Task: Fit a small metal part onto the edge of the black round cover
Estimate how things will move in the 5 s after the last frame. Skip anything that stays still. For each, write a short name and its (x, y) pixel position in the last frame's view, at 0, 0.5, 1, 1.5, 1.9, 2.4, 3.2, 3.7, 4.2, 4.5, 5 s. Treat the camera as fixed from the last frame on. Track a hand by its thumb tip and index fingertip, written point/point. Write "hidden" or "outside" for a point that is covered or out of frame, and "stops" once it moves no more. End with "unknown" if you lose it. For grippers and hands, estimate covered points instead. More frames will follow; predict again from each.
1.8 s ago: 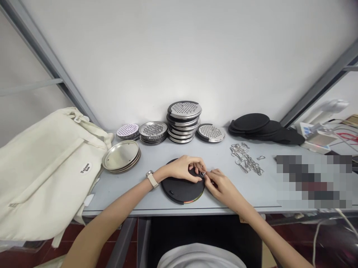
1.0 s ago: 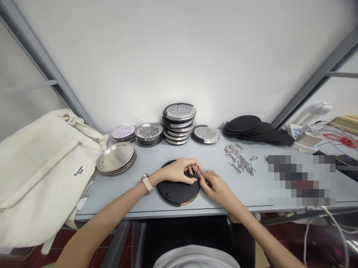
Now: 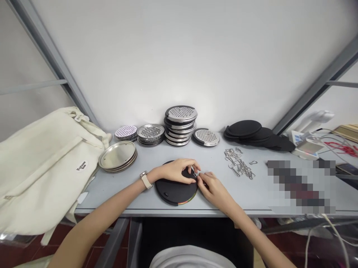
right hand: (198, 178)/(200, 188) (199, 179)/(201, 188) (198, 179)/(201, 189) (199, 180)/(200, 187) (198, 179)/(202, 188) (198, 179)/(204, 189) (198, 179)/(203, 189) (200, 179)/(203, 187) (200, 180)/(203, 186) (200, 180)/(202, 184) (202, 179)/(202, 181)

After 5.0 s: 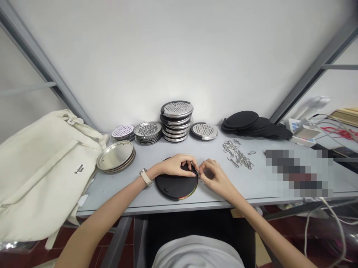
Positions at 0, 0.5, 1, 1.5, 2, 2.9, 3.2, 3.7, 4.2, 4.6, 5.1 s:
right hand: (201, 173)/(201, 175) (199, 172)/(201, 176) (200, 172)/(199, 172) (198, 172)/(201, 177) (199, 172)/(201, 178) (199, 173)/(202, 178) (199, 172)/(202, 179) (199, 172)/(204, 181) (199, 174)/(207, 182) stops

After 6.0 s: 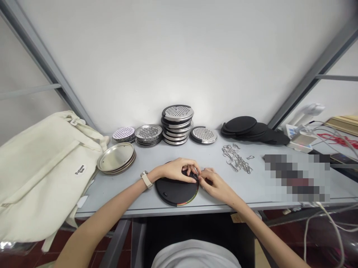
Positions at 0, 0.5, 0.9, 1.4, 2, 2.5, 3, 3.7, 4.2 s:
left hand: (195, 183)/(200, 174) (195, 183)/(196, 176) (196, 183)/(196, 178) (196, 183)/(194, 179) (195, 183)/(198, 176) (195, 182)/(200, 174) stops

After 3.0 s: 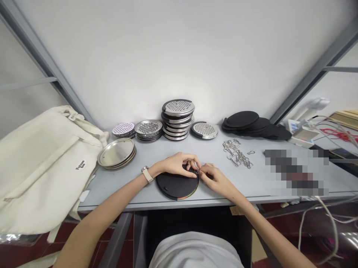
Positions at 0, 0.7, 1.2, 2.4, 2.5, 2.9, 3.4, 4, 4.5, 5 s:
left hand: (195, 178)/(200, 169) (195, 178)/(200, 169) (195, 178)/(200, 168) (195, 178)/(199, 170) (195, 178)/(199, 170) (196, 178)/(200, 170) (195, 178)/(200, 169) (195, 178)/(194, 173) (196, 177)/(199, 170) (195, 178)/(205, 165)

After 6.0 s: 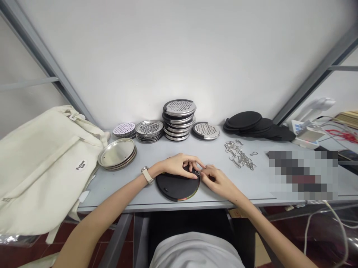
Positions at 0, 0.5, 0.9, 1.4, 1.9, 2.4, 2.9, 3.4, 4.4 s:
left hand: (196, 179)/(205, 168) (197, 179)/(202, 170) (195, 179)/(200, 173) (196, 181)/(201, 174) (195, 181)/(201, 173) (196, 182)/(201, 174) (196, 181)/(202, 177) (196, 181)/(199, 175) (196, 181)/(201, 174)

